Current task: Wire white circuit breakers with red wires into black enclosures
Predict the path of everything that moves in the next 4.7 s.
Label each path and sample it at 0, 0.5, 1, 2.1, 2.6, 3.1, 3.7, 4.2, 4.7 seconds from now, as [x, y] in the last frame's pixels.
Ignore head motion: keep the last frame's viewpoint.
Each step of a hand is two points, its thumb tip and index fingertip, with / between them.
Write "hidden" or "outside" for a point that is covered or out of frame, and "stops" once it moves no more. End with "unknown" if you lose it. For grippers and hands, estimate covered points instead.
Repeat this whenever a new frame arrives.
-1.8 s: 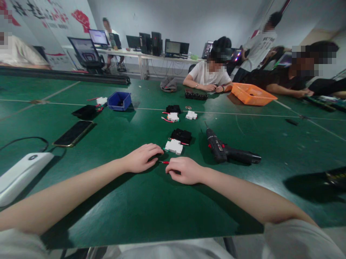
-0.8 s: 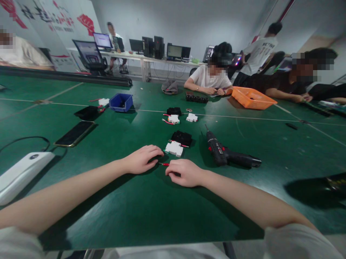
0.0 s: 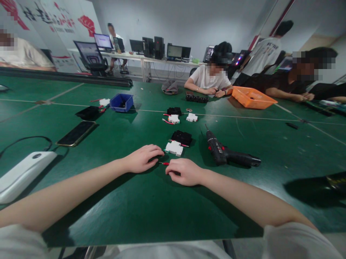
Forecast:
left hand: [157, 160]/[165, 157] [156, 160]/[155, 160] [155, 161]/[156, 159] [154, 162]/[158, 161] [152, 159]/[156, 159] stops

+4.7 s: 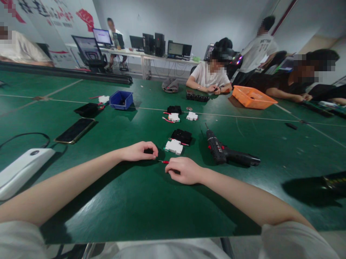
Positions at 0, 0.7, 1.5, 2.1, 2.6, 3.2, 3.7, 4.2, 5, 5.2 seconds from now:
short red wire: [165, 162] [165, 162] [165, 162] [165, 162] [166, 163] hidden hidden hidden [179, 168] [179, 168]
left hand: [156, 158]/[156, 157] [157, 157]/[158, 155] [155, 158]/[159, 155] [156, 159]/[158, 157] [157, 158]/[158, 159] [155, 151]/[161, 149] [153, 151]/[159, 151] [153, 151]/[158, 151] [153, 153]/[160, 155] [154, 153]/[160, 156]
right hand: [170, 172]/[167, 174] [170, 172]/[167, 174] [170, 172]/[167, 174] [170, 172]/[167, 174] [170, 173]/[167, 175] [165, 175]/[156, 164] [160, 176]/[152, 162] [164, 172]/[159, 167] [173, 168]/[178, 167] [173, 167]/[179, 168]

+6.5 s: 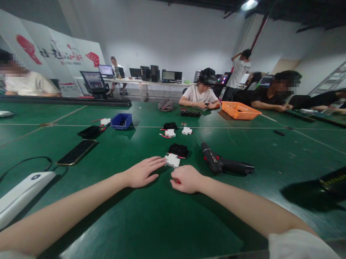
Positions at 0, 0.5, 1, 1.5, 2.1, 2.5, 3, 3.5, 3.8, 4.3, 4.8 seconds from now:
white circuit breaker with green switch: [172, 160] [163, 166] [164, 163] [157, 158] [161, 158] [162, 159] [162, 159] [161, 159] [161, 159] [168, 169] [172, 178]
short red wire: [177, 181] [177, 179] [178, 180] [177, 179] [189, 179] [183, 176] [180, 183] [182, 172] [184, 169] [172, 185] [166, 186]
left hand: [157, 175]/[167, 163] [157, 172]/[156, 172] [159, 169]/[158, 159] [153, 161]/[152, 155] [156, 163]/[156, 159] [156, 163]/[156, 162] [154, 166]/[155, 163] [155, 166]/[155, 164] [154, 166]/[154, 165] [159, 175]/[164, 164] [162, 185]/[166, 177]
right hand: [172, 181]/[177, 182] [172, 181]/[178, 182] [172, 180]/[178, 182] [171, 180]/[178, 182] [181, 174]/[182, 167] [188, 182]/[199, 182] [192, 180]/[194, 182] [193, 177]/[197, 179] [191, 174]/[196, 176] [181, 190]/[186, 189] [171, 183]/[169, 172]

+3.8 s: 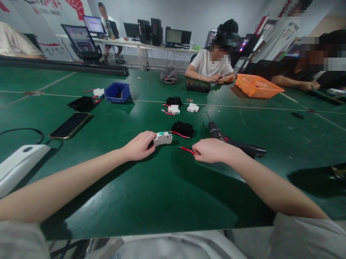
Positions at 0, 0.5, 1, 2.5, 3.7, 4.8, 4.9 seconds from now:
white circuit breaker with green switch: [163, 138] [170, 149] [174, 158] [187, 160] [186, 153] [182, 154] [182, 154]
short red wire: [188, 150] [175, 166] [168, 166] [166, 154] [167, 151] stops
left hand: [156, 145]/[155, 144] [161, 155]/[166, 144] [164, 165]/[169, 157] [160, 146]/[157, 150] [160, 144]/[159, 146] [161, 152]/[163, 150] [161, 151]/[163, 149]
right hand: [196, 156]/[200, 158] [184, 172]/[189, 170] [173, 165]/[172, 153] [186, 165]/[183, 163] [183, 157]/[184, 153] [180, 159]/[181, 156] [179, 158]/[181, 155]

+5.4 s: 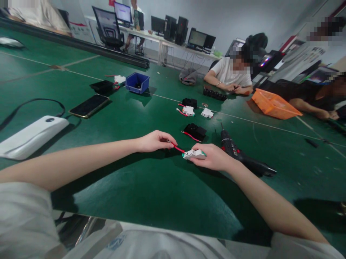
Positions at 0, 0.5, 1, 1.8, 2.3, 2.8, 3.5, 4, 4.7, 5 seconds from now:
white circuit breaker with green switch: [194, 155] [195, 155] [193, 154] [186, 157] [188, 158] [187, 150] [185, 146] stops
short red wire: [178, 149] [179, 149] [178, 151] [173, 156] [171, 154] [170, 148] stops
left hand: [174, 147]/[177, 146] [175, 148]/[177, 146] [175, 149]/[175, 149] [177, 160]/[177, 155] [176, 158]/[177, 155] [176, 152]/[176, 149] stops
right hand: [191, 160]/[191, 155] [191, 160]/[195, 158] [190, 158]/[196, 157] [191, 154]/[188, 156] [224, 142]/[219, 139] [234, 161]/[234, 153] [233, 161]/[237, 154] [233, 161]/[235, 154] [235, 161]/[235, 153] [238, 159]/[238, 152]

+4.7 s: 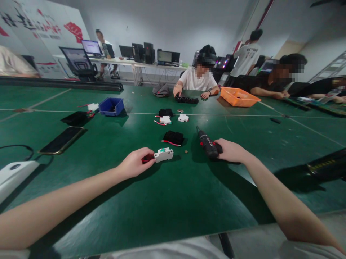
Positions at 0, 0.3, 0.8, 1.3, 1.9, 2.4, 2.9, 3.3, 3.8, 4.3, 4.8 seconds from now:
white circuit breaker with green switch: [163, 155] [164, 155] [163, 154] [162, 155] [162, 155] [162, 155] [161, 154] [162, 154] [162, 155] [163, 160] [164, 164]
black and red cordless drill: [212, 147] [212, 149] [229, 151] [215, 174] [208, 171] [208, 169] [207, 167] [211, 156] [212, 140] [212, 144] [217, 141]
right hand: [212, 155]/[212, 147] [215, 152]/[214, 146] [219, 158]/[205, 155] [194, 186]/[193, 186] [187, 185]/[193, 186] [188, 183]/[192, 183] [190, 181]/[191, 181] [199, 164]/[194, 166] [211, 145]/[214, 140] [211, 150]/[213, 147] [212, 149]/[212, 132]

